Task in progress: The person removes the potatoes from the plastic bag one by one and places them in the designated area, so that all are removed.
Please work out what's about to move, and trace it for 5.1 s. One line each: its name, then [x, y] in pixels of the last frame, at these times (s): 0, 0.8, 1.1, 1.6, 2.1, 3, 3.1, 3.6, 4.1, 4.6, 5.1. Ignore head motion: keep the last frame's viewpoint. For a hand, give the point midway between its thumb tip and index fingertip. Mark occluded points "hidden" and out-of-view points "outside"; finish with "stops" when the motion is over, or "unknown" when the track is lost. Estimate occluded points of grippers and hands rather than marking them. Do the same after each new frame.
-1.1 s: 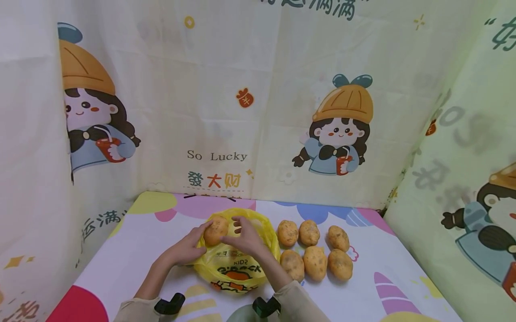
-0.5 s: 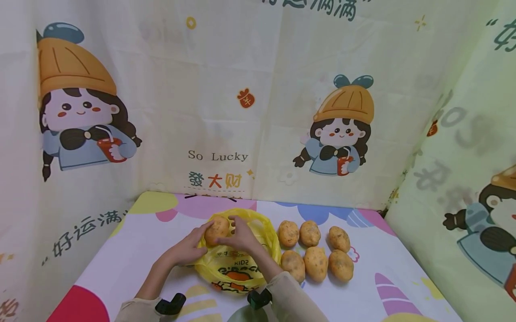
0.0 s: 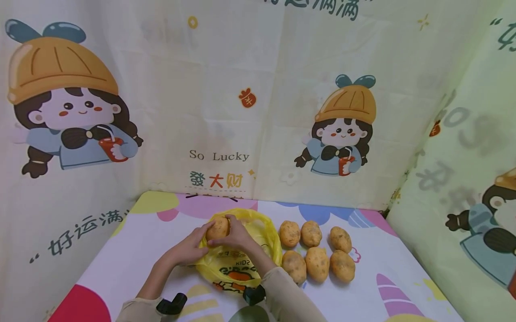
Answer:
yellow-brown potato: [218, 230] [219, 230] [224, 229] [229, 232] [232, 237] [241, 247] [242, 248] [249, 249] [260, 249] [271, 249] [281, 250]
right hand: [216, 230] [218, 231] [222, 231] [227, 232] [231, 237] [239, 248] [240, 249] [248, 251] [259, 252] [270, 252] [281, 251]

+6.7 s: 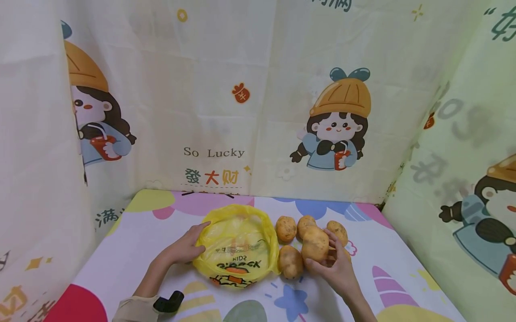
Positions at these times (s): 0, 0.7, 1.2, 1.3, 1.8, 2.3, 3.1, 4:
yellow-brown potato: [315, 245] [332, 246] [343, 250] [345, 250] [358, 253] [367, 256] [363, 261] [363, 259]
right hand: [317, 247] [334, 249] [345, 252] [348, 252] [360, 255] [369, 260] stops

